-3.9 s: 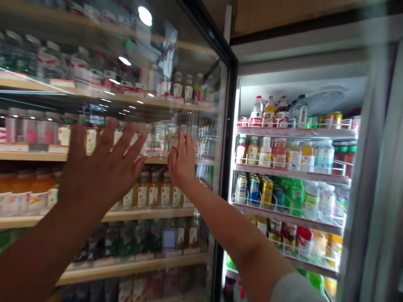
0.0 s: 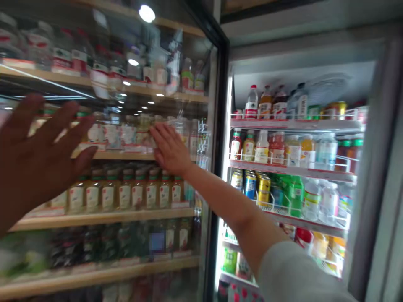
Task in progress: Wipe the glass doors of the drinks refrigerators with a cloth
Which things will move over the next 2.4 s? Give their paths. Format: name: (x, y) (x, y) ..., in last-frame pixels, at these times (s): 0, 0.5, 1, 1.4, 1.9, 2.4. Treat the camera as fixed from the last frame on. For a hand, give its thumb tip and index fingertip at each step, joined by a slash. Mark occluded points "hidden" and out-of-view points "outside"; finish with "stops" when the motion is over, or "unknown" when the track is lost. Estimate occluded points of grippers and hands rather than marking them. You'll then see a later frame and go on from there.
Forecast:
patterned cleaning cloth: (152, 139) (150, 129) (119, 135) (114, 140) (155, 148) (150, 140)
right hand: (158, 147)/(152, 129) (151, 138)/(141, 112) (119, 146)/(113, 102) (174, 145)/(167, 125) (176, 146)/(171, 125) (182, 146)/(175, 126)

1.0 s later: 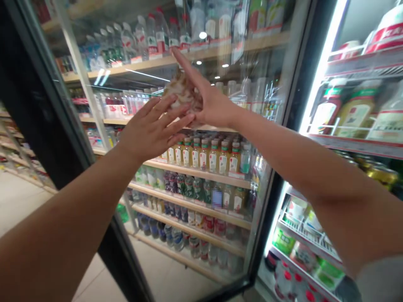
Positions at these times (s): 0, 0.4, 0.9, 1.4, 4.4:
patterned cleaning cloth: (183, 94) (180, 100) (214, 110) (210, 98) (200, 123)
left hand: (183, 137)/(193, 116) (181, 132)/(183, 115) (221, 140)/(228, 121) (210, 126)/(217, 104) (205, 146)/(207, 123)
right hand: (183, 106)/(175, 54) (232, 107)/(225, 82) (235, 108)/(231, 80) (243, 107)/(236, 79) (242, 104)/(239, 95)

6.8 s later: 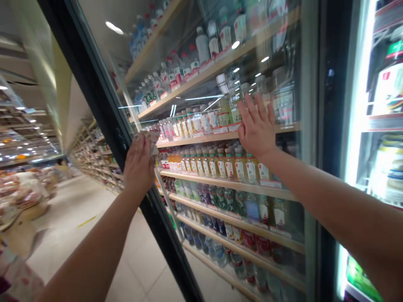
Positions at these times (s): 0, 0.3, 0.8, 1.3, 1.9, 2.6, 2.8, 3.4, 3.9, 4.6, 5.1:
patterned cleaning cloth: (150, 142) (185, 148) (162, 129) (216, 126) (237, 117) (240, 116) (226, 129) (217, 135) (219, 107) (208, 100) (202, 97)
left hand: (160, 161)/(155, 142) (179, 162)/(186, 146) (173, 149)/(170, 129) (210, 143)/(213, 120) (208, 138)/(210, 117) (180, 147)/(170, 125) stops
right hand: (242, 125)/(236, 101) (240, 127)/(235, 101) (240, 126)/(236, 103) (229, 144)/(223, 121) (247, 130)/(235, 117) (245, 127)/(231, 123) (233, 141)/(222, 128) (229, 144)/(214, 137) (222, 129)/(210, 114) (212, 117)/(198, 109) (202, 112)/(188, 103)

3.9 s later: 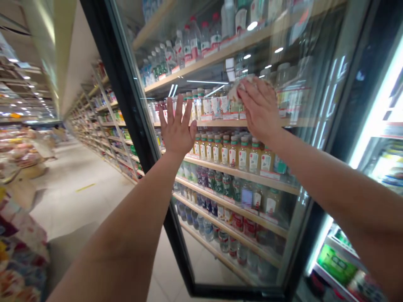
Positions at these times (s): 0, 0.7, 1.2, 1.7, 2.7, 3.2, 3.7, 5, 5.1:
patterned cleaning cloth: (243, 87) (233, 78) (228, 73) (207, 66) (206, 75) (209, 107) (216, 102) (217, 105) (232, 94)
right hand: (241, 111)/(232, 93) (233, 97)/(219, 86) (224, 90)/(210, 78) (206, 89)/(190, 75) (212, 91)/(201, 75) (215, 125)/(195, 115) (222, 118)/(202, 107) (226, 119)/(214, 105) (232, 111)/(223, 94)

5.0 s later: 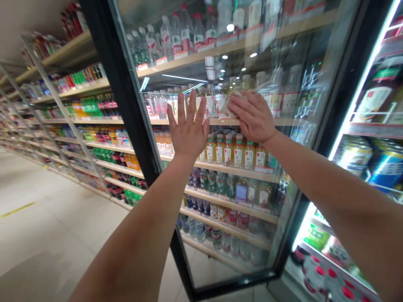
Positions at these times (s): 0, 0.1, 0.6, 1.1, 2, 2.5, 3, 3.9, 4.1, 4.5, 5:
patterned cleaning cloth: (232, 103) (249, 93) (247, 97) (237, 111) (239, 115) (271, 115) (291, 112) (292, 127) (277, 137) (299, 128) (301, 129)
black-framed glass refrigerator door: (224, 151) (224, 151) (224, 151) (224, 151) (224, 151) (222, 151) (222, 143) (228, 145) (233, 145) (239, 152) (259, 152)
left hand: (209, 122)/(205, 98) (208, 122)/(205, 98) (209, 123)/(205, 98) (209, 123)/(206, 97) (207, 122)/(205, 97) (207, 120)/(205, 97) (206, 126)/(212, 104) (233, 132)/(220, 108) (236, 133)/(227, 106) (243, 137)/(232, 110) (254, 145)/(245, 114)
right hand: (241, 117)/(230, 103) (247, 110)/(239, 93) (246, 116)/(239, 98) (242, 125)/(230, 110) (242, 129)/(232, 113) (266, 132)/(265, 113) (280, 129)/(285, 108) (291, 142)/(294, 124) (279, 150)/(279, 132) (291, 143)/(299, 124) (292, 143)/(302, 120)

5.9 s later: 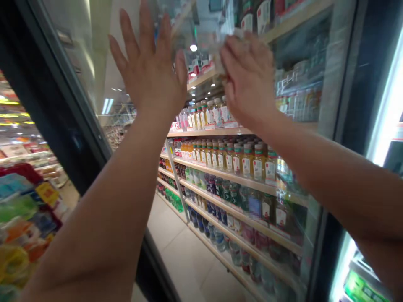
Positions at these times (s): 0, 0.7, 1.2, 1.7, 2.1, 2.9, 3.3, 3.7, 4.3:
patterned cleaning cloth: (228, 49) (225, 46) (224, 45) (219, 43) (209, 54) (213, 67) (185, 70) (176, 87) (183, 75)
black-framed glass refrigerator door: (217, 151) (217, 156) (216, 158) (217, 159) (220, 161) stops
left hand: (177, 56)/(169, 17) (181, 72)/(175, 45) (182, 72)/(174, 46) (182, 103)/(170, 78) (184, 99)/(166, 76) (174, 128)/(159, 107) (172, 128)/(147, 109) (175, 129)/(157, 111) (175, 130)/(158, 111)
right hand: (230, 76)/(220, 49) (229, 45)/(239, 73) (226, 52)/(233, 64) (225, 61)/(221, 34) (216, 80)/(205, 54) (213, 92)/(199, 67) (186, 94)/(170, 77) (179, 105)/(161, 90) (185, 98)/(170, 85)

